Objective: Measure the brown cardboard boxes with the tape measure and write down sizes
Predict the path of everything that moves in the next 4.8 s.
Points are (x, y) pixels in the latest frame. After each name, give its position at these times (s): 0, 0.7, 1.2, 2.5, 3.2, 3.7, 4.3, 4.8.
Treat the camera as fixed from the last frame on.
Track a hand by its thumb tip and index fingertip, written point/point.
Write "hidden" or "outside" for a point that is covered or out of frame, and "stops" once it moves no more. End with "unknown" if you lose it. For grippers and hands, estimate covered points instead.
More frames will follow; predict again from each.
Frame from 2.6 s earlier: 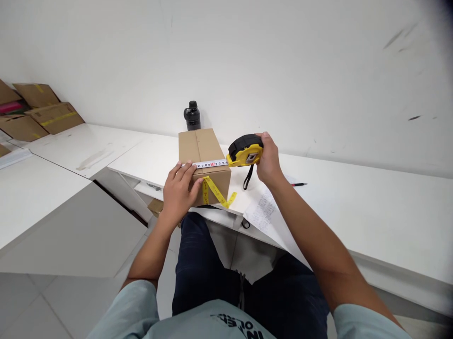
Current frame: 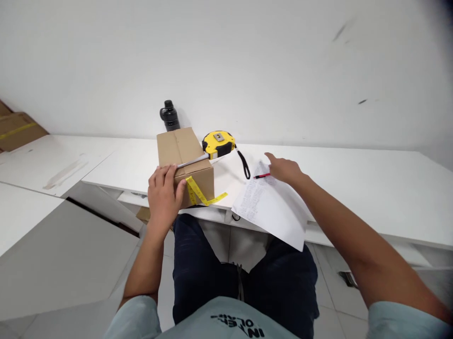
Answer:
red and black pen: (264, 175) (333, 160) (332, 144) (328, 147) (332, 148) (333, 149) (338, 146) (341, 144)
left hand: (183, 180)/(176, 166) (183, 180)/(177, 161) (171, 179)/(174, 159) (175, 173)/(173, 165) (184, 172)/(167, 159) (187, 172)/(175, 164) (189, 165)/(176, 163) (196, 171)/(186, 155)
right hand: (267, 167)/(265, 156) (282, 160)/(279, 171) (276, 165)/(284, 179) (275, 170)/(283, 179) (276, 170)/(285, 179) (276, 171)/(286, 178) (279, 170)/(290, 177) (282, 168)/(292, 177)

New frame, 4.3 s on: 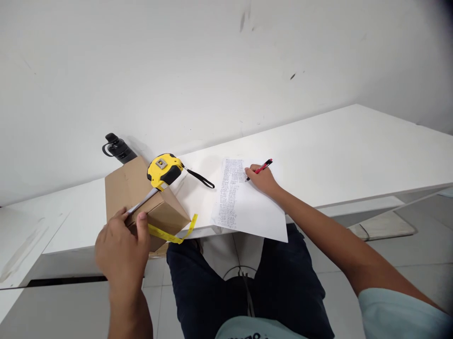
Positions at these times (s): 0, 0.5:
left hand: (141, 213)/(131, 212) (152, 216)/(138, 200)

